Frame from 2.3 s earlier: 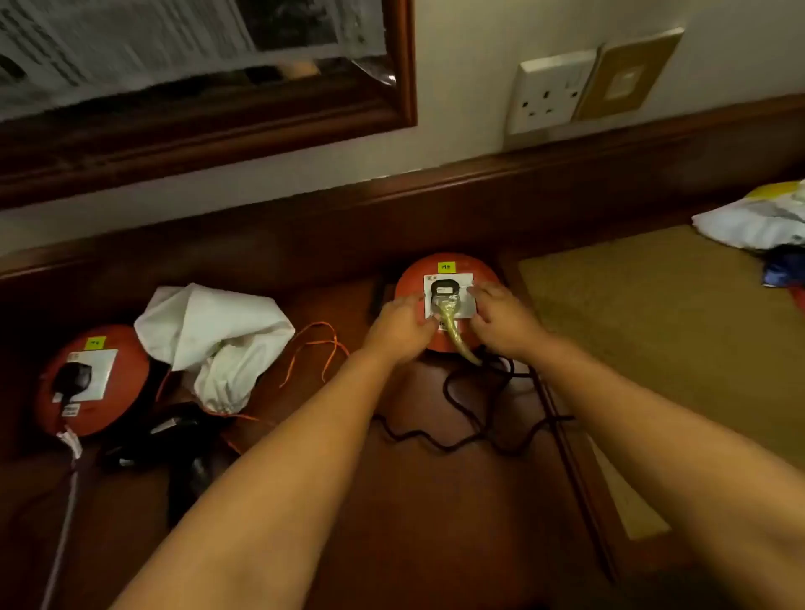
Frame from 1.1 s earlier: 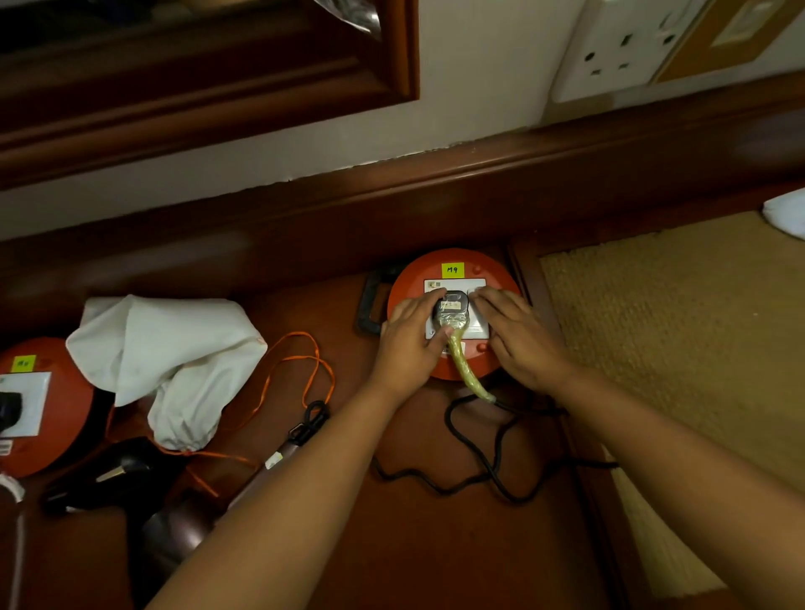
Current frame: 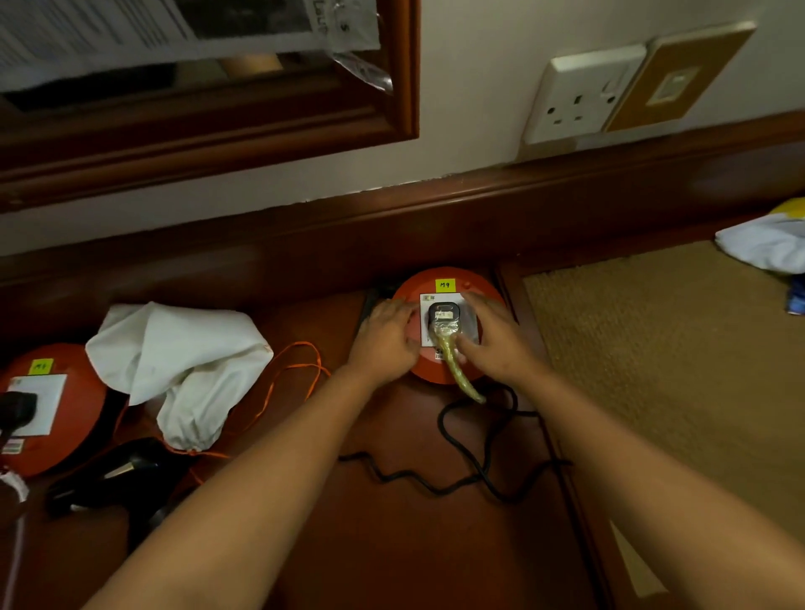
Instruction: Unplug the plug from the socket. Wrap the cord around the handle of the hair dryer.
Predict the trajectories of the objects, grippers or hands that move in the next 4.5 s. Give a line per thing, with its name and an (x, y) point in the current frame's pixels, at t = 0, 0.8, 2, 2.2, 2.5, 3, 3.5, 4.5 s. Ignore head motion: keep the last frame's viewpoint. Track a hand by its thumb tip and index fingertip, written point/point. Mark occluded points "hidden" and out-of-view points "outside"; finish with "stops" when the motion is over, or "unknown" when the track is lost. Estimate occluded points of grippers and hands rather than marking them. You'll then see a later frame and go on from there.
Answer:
metallic mauve hair dryer: (186, 533) (186, 533) (186, 533) (186, 533) (186, 533) (186, 533) (195, 561) outside
black power cord with taped plug: (481, 434) (475, 445) (481, 451) (483, 451) (484, 450) (506, 439) (479, 439) (324, 551)
left hand: (413, 336)/(413, 296) (430, 352)/(418, 297) (430, 353)/(419, 297) (430, 352)/(418, 298) (429, 351)/(415, 299) (340, 442)/(339, 417) (258, 512)/(250, 471) (127, 543)/(141, 518)
right hand: (452, 332)/(463, 286) (432, 333)/(445, 298) (429, 334)/(444, 308) (437, 327)/(454, 294) (438, 334)/(453, 291) (398, 433)/(401, 388) (360, 452)/(367, 413) (184, 550)/(156, 577)

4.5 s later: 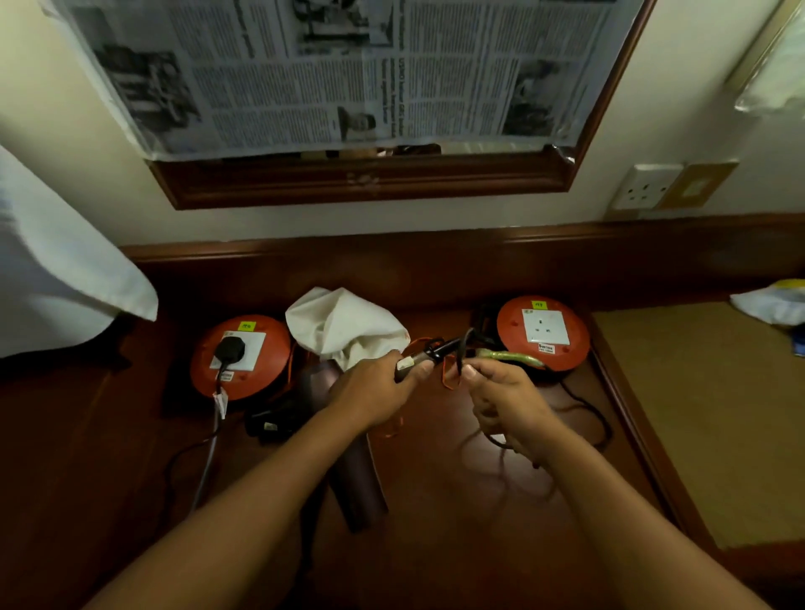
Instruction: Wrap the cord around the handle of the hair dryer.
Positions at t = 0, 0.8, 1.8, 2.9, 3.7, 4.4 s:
metallic mauve hair dryer: (337, 409) (294, 355) (296, 354) (303, 338) (294, 342) (301, 341)
black power cord with taped plug: (528, 396) (540, 421) (522, 474) (536, 434) (504, 391) (545, 467)
left hand: (431, 361)/(401, 377) (431, 353)/(378, 362) (435, 338)/(380, 352) (449, 343)/(389, 345) (440, 344)/(380, 355) (441, 334)/(375, 344)
right hand: (466, 366)/(452, 377) (458, 339)/(454, 350) (490, 350)/(472, 327) (485, 337)/(475, 341) (469, 330)/(461, 330) (470, 358)/(456, 372)

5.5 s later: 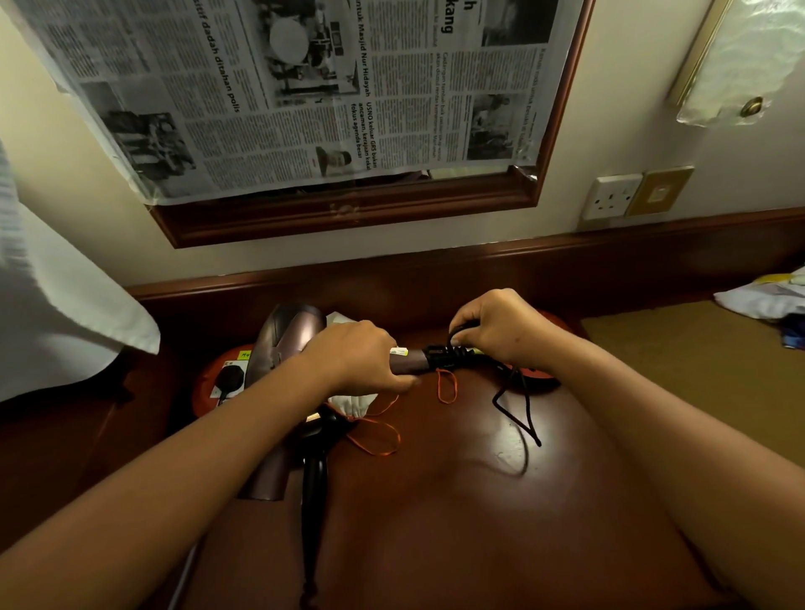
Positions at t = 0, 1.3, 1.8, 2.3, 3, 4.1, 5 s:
metallic mauve hair dryer: (287, 352) (286, 344) (291, 341) (289, 348) (297, 342) (291, 340) (306, 344)
black power cord with taped plug: (508, 396) (497, 429) (501, 418) (499, 423) (493, 439) (499, 413) (483, 443)
left hand: (416, 375)/(375, 368) (425, 350)/(379, 350) (425, 368)/(394, 357) (427, 358)/(384, 354) (433, 345)/(389, 345) (422, 368)/(395, 352) (426, 347)/(400, 344)
right hand: (452, 335)/(447, 337) (454, 357)/(431, 367) (461, 322)/(456, 326) (453, 330)/(450, 339) (452, 362)/(441, 379) (454, 316)/(454, 314) (450, 363)/(444, 385)

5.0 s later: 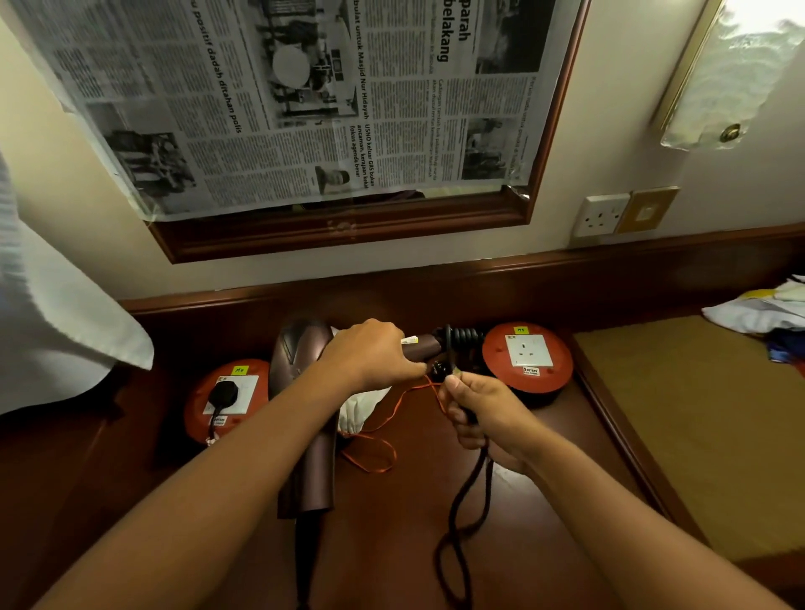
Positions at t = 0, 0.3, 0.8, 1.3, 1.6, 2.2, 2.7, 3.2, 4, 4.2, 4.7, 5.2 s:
metallic mauve hair dryer: (303, 360) (304, 355) (304, 349) (304, 349) (309, 349) (307, 357) (309, 356) (303, 349) (305, 346) (306, 347) (308, 345) (311, 340)
black power cord with taped plug: (481, 459) (474, 453) (490, 447) (493, 418) (496, 412) (451, 357) (471, 364) (467, 355) (475, 368) (474, 369) (462, 346) (473, 342)
left hand: (423, 362)/(397, 359) (427, 364)/(395, 362) (432, 381)/(400, 372) (426, 392)/(404, 379) (431, 393)/(406, 379) (425, 374)/(393, 369) (430, 373)/(401, 368) (434, 372)/(402, 364) (430, 385)/(405, 371) (431, 380)/(403, 367) (434, 362)/(401, 356) (446, 364)/(410, 355)
right hand: (447, 379)/(441, 401) (451, 379)/(442, 392) (454, 375)/(457, 393) (459, 350)/(457, 351) (457, 341)/(456, 341) (459, 373)/(451, 372) (455, 390)/(434, 388) (458, 377)/(458, 400) (446, 333)/(453, 336) (446, 329)/(453, 343) (458, 371)/(450, 381) (461, 369)/(458, 398)

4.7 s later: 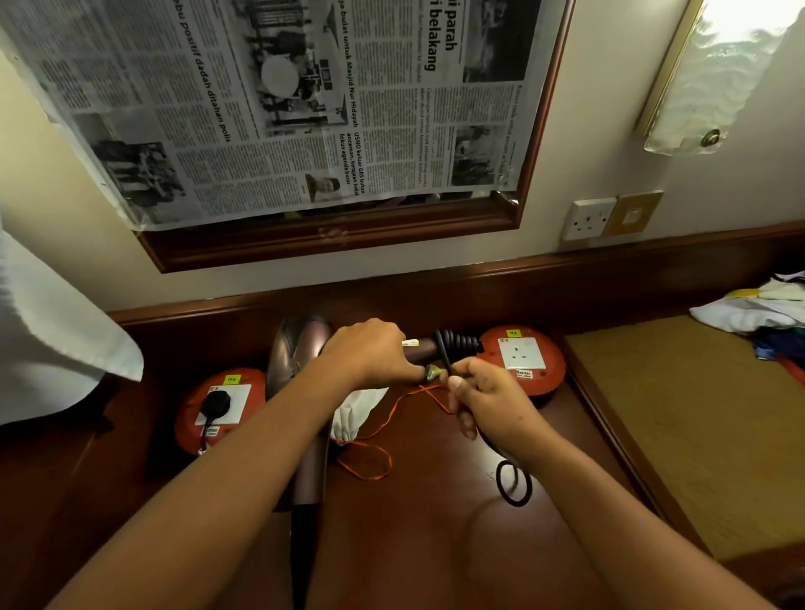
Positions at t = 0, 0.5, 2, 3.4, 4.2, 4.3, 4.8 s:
metallic mauve hair dryer: (301, 353) (303, 348) (299, 354) (306, 353) (316, 365) (320, 365) (328, 380)
black power cord with taped plug: (454, 351) (466, 347) (444, 356) (481, 373) (464, 374) (465, 378) (473, 376)
left hand: (427, 368)/(394, 362) (439, 370)/(403, 361) (423, 370)/(392, 364) (435, 396)/(409, 383) (430, 400)/(405, 388) (432, 401)/(410, 386) (431, 378)/(414, 351)
right hand: (451, 376)/(443, 386) (454, 374)/(452, 403) (453, 360)/(435, 350) (467, 382)/(462, 387) (445, 381)/(442, 362) (445, 400)/(446, 358) (453, 398)/(457, 358)

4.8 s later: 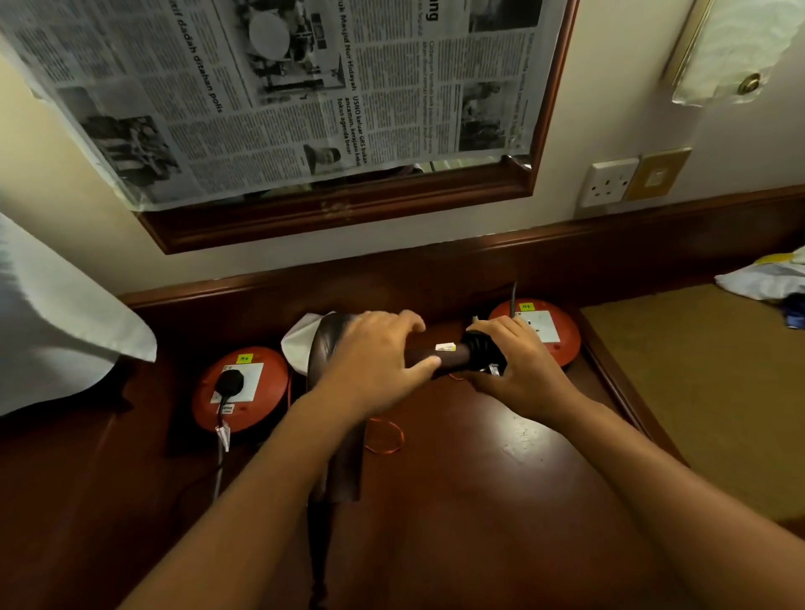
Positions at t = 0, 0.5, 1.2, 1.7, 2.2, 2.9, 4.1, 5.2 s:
metallic mauve hair dryer: (335, 358) (353, 368) (351, 371) (350, 359) (355, 363) (365, 368) (363, 361) (359, 374)
black power cord with taped plug: (483, 352) (483, 354) (476, 357) (471, 339) (483, 345) (489, 366) (478, 342) (488, 371)
left hand: (439, 355)/(422, 328) (365, 369)/(320, 318) (362, 373)/(309, 328) (354, 356)/(301, 316) (358, 361)/(312, 317) (378, 376)/(333, 312) (367, 361)/(321, 319) (375, 380)/(331, 319)
right hand: (463, 374)/(467, 334) (465, 374)/(467, 333) (461, 379)/(449, 356) (467, 386)/(446, 392) (468, 366)/(455, 380) (467, 339)/(469, 339) (463, 381)/(443, 401) (463, 342)/(466, 345)

